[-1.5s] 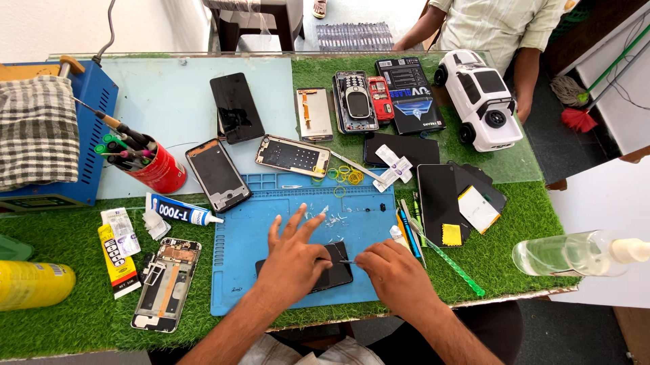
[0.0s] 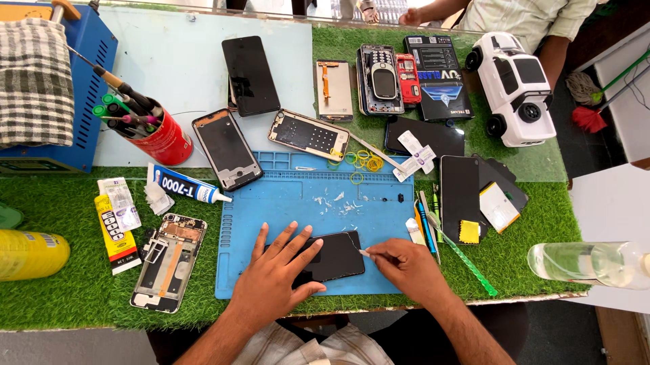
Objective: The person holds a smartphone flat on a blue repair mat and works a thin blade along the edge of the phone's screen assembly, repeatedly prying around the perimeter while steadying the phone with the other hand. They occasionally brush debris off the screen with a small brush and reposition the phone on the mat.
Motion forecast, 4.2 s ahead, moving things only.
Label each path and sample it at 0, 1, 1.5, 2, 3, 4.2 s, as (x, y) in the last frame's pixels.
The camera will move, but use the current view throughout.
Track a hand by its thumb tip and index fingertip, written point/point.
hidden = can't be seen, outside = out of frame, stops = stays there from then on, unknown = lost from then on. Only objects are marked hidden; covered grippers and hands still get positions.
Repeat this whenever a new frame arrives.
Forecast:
left hand: (324, 290)/(318, 243) (324, 300)/(317, 243) (321, 290)/(310, 236) (318, 286)/(309, 237) (321, 294)/(307, 238) (314, 290)/(301, 233)
right hand: (376, 259)/(370, 251) (370, 262)/(366, 253) (367, 253)/(366, 253) (371, 252)/(370, 254) (367, 251)/(367, 247) (418, 289)/(430, 240)

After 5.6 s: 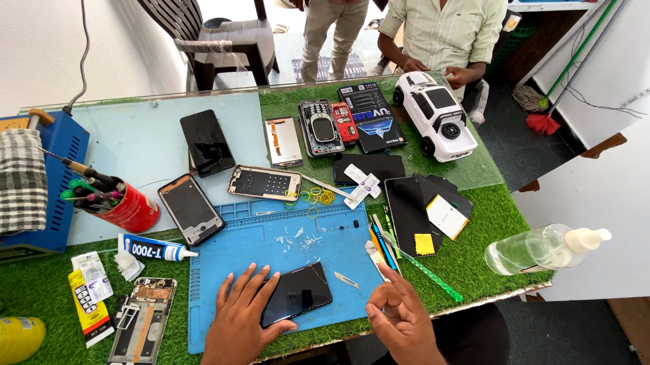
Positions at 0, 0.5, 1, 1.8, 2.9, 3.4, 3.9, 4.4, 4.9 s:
right hand: (372, 312)/(382, 266) (360, 307)/(363, 266) (358, 291)/(354, 270) (354, 286)/(358, 280) (349, 288)/(354, 282) (344, 284)/(344, 282) (339, 288)/(341, 284) stops

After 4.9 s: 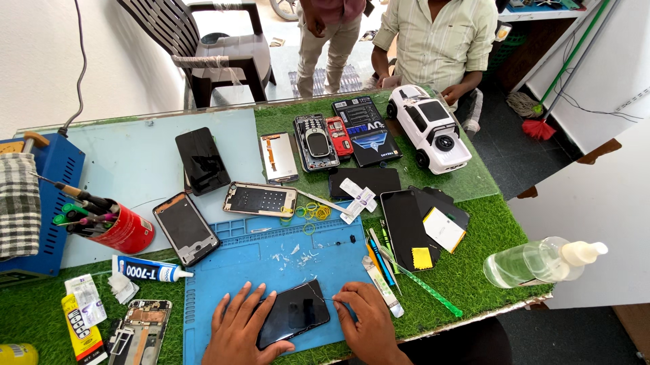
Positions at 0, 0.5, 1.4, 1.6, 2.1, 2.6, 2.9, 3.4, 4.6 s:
left hand: (291, 346)/(273, 294) (292, 346)/(273, 295) (300, 346)/(278, 296) (300, 346)/(279, 295) (300, 347)/(279, 297) (301, 347)/(280, 296) (301, 347)/(281, 296) (301, 346)/(281, 294) (301, 313)/(303, 251)

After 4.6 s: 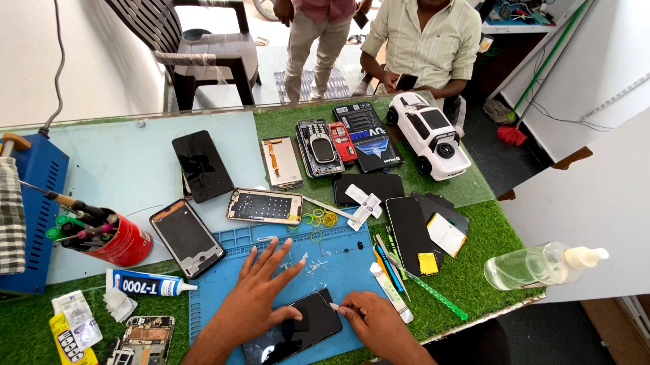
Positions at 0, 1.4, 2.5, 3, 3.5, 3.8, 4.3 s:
left hand: (306, 321)/(307, 258) (279, 334)/(275, 317) (302, 359)/(292, 309) (301, 361)/(295, 311) stops

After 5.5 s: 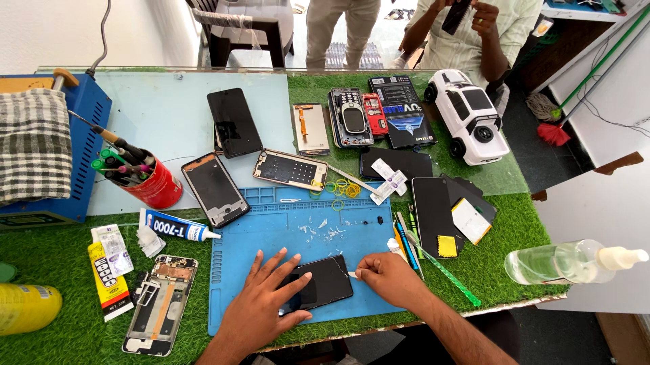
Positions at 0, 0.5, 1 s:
thin metal blade: (354, 274) (358, 273) (372, 267)
right hand: (359, 274)/(362, 280) (360, 272)/(362, 273) (378, 270)/(378, 264)

